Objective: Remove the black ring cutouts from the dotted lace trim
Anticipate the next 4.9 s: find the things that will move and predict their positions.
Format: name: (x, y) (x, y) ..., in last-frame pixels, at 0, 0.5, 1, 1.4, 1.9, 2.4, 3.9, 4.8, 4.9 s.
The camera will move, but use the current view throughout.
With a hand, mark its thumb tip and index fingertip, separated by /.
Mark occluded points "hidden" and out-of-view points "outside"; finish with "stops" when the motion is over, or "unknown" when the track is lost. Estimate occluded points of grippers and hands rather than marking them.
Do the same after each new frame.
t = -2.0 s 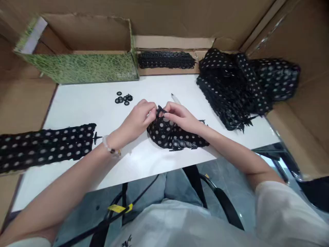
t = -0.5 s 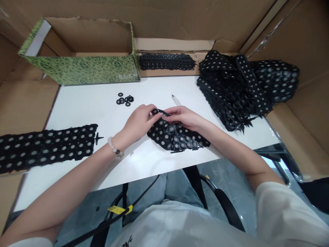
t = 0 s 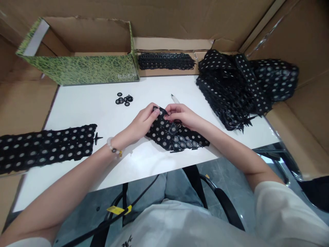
small black ring cutout: (156, 109) (156, 108) (156, 111) (149, 103) (135, 95) (121, 87) hidden hidden hidden
left hand: (161, 111)/(158, 116) (161, 111)/(161, 115) (164, 114)/(164, 118) (152, 104)/(154, 110) (161, 114)/(156, 122) (120, 83)/(123, 90) (160, 110)/(156, 112) (160, 113)/(156, 119) (160, 113)/(156, 121)

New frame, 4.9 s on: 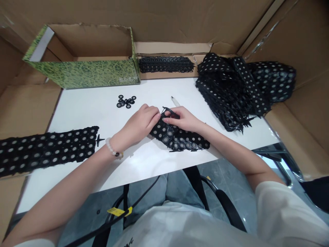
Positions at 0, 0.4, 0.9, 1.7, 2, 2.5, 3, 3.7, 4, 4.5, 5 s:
left hand: (160, 115)/(156, 123) (164, 119)/(154, 125) (158, 109)/(153, 119) (157, 114)/(146, 120) (158, 116)/(152, 124) (127, 93)/(128, 99) (166, 121)/(158, 125) (162, 117)/(153, 122) (165, 121)/(154, 124) (160, 120)/(155, 128) (123, 89)/(126, 97)
right hand: (161, 121)/(166, 121) (160, 124)/(165, 125) (162, 122)/(166, 121) (162, 125)/(161, 123) (162, 125)/(160, 122) (163, 118)/(164, 117) (161, 118)/(165, 120) (163, 123)/(168, 122) (164, 125)/(163, 124) (161, 129)/(167, 127) (163, 124)/(163, 123)

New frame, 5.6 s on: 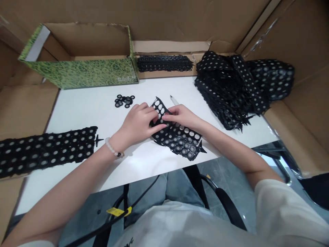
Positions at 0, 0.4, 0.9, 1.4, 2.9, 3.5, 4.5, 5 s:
black perforated dotted strip: (175, 137) (170, 134) (166, 129) (166, 129) (161, 123) (160, 121) (155, 114) (160, 117)
left hand: (165, 125)/(154, 125) (153, 110)/(149, 121) (137, 100)/(141, 103) (152, 109)/(148, 118) (127, 92)/(126, 92) (142, 99)/(141, 109) (126, 94)/(130, 103) (162, 118)/(152, 122)

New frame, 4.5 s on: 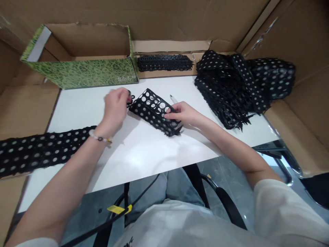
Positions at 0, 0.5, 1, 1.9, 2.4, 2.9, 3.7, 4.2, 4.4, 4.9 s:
black perforated dotted strip: (155, 113) (160, 116) (153, 112) (151, 111) (152, 107) (151, 106) (158, 108) (171, 104) (177, 113) (135, 115)
left hand: (126, 94)/(130, 103) (162, 117)/(152, 121) (124, 92)/(129, 101) (135, 97)/(137, 107) (161, 116)/(158, 122) (165, 121)/(160, 122) (116, 90)/(119, 93) (150, 109)/(146, 87) (161, 129)/(163, 109) (107, 124)/(113, 108)

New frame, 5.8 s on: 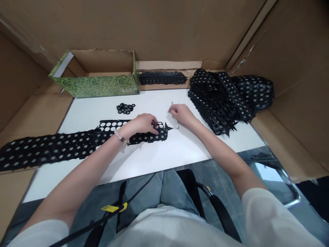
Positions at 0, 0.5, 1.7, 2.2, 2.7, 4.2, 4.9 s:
white pen-shaped craft knife: (175, 115) (181, 105) (183, 115) (177, 119) (185, 110) (178, 118) (181, 114)
left hand: (158, 133)/(156, 125) (161, 131)/(160, 122) (162, 122)/(161, 124) (160, 122)/(162, 122) (159, 127)/(156, 124) (158, 124)/(160, 124) (156, 117)/(157, 122)
right hand: (173, 111)/(168, 112) (172, 96)/(170, 105) (168, 119)/(166, 120) (165, 119)/(163, 122) (168, 118)/(168, 119) (164, 120)/(165, 123) (164, 119)/(167, 121)

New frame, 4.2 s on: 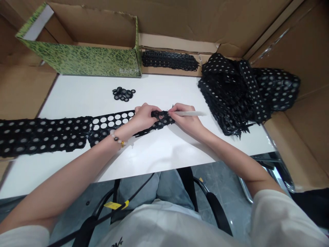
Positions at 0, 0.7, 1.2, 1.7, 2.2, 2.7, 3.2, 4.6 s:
black perforated dotted strip: (129, 126) (132, 126) (134, 127) (133, 127) (131, 125) (132, 125) (136, 129) (144, 128)
white pen-shaped craft knife: (188, 114) (192, 109) (193, 106) (194, 109) (186, 115) (186, 115) (188, 113) (199, 111)
left hand: (160, 117)/(162, 116) (160, 109)/(159, 114) (162, 112)/(156, 114) (158, 120)/(153, 118) (161, 118)/(157, 118) (162, 117)/(160, 117) (160, 119)/(154, 116) (161, 124)/(156, 118)
right hand: (169, 114)/(170, 117) (170, 112)/(172, 115) (168, 112)/(173, 113) (174, 112)/(176, 113) (167, 117)/(169, 118) (168, 115)/(170, 117) (171, 113)/(173, 115) (171, 113)/(183, 109)

